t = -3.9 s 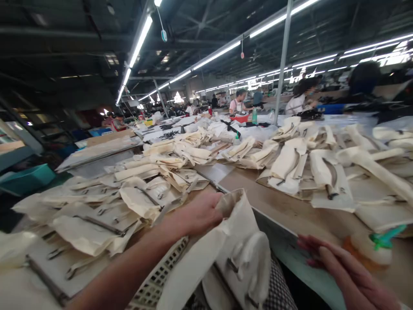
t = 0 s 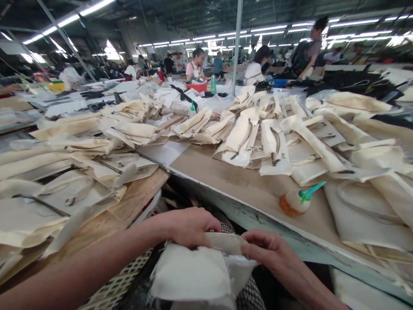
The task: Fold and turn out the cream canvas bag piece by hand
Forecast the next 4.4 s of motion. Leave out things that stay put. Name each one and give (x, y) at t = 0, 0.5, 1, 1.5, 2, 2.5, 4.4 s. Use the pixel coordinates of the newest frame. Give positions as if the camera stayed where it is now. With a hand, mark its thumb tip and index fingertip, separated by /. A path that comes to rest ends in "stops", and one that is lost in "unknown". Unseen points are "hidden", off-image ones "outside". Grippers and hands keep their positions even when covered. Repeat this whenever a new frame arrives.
cream canvas bag piece: (203, 271) (246, 291) (254, 300) (223, 305) outside outside (144, 282)
left hand: (213, 250)/(218, 247) (251, 253)/(251, 258) (259, 259)/(262, 263) (264, 255)/(260, 256) outside (228, 301)/(213, 294) (118, 269)/(121, 276)
right hand: (239, 244)/(235, 250) (283, 267)/(297, 298) (289, 270)/(291, 288) (283, 281)/(261, 273) (255, 285)/(236, 278) (246, 293)/(226, 287) (168, 287)/(180, 229)

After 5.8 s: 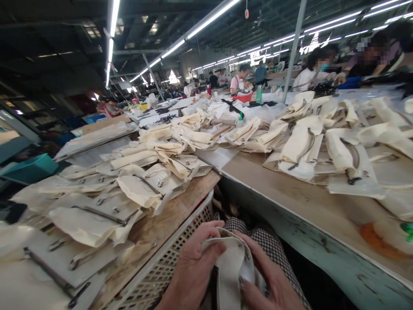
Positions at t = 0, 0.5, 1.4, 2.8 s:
left hand: (225, 243)/(225, 250) (228, 243)/(227, 252) (213, 247)/(220, 246) (221, 251)/(225, 259)
right hand: (241, 278)/(234, 234) (242, 257)/(237, 234) (244, 252)/(236, 236) (245, 260)/(233, 240)

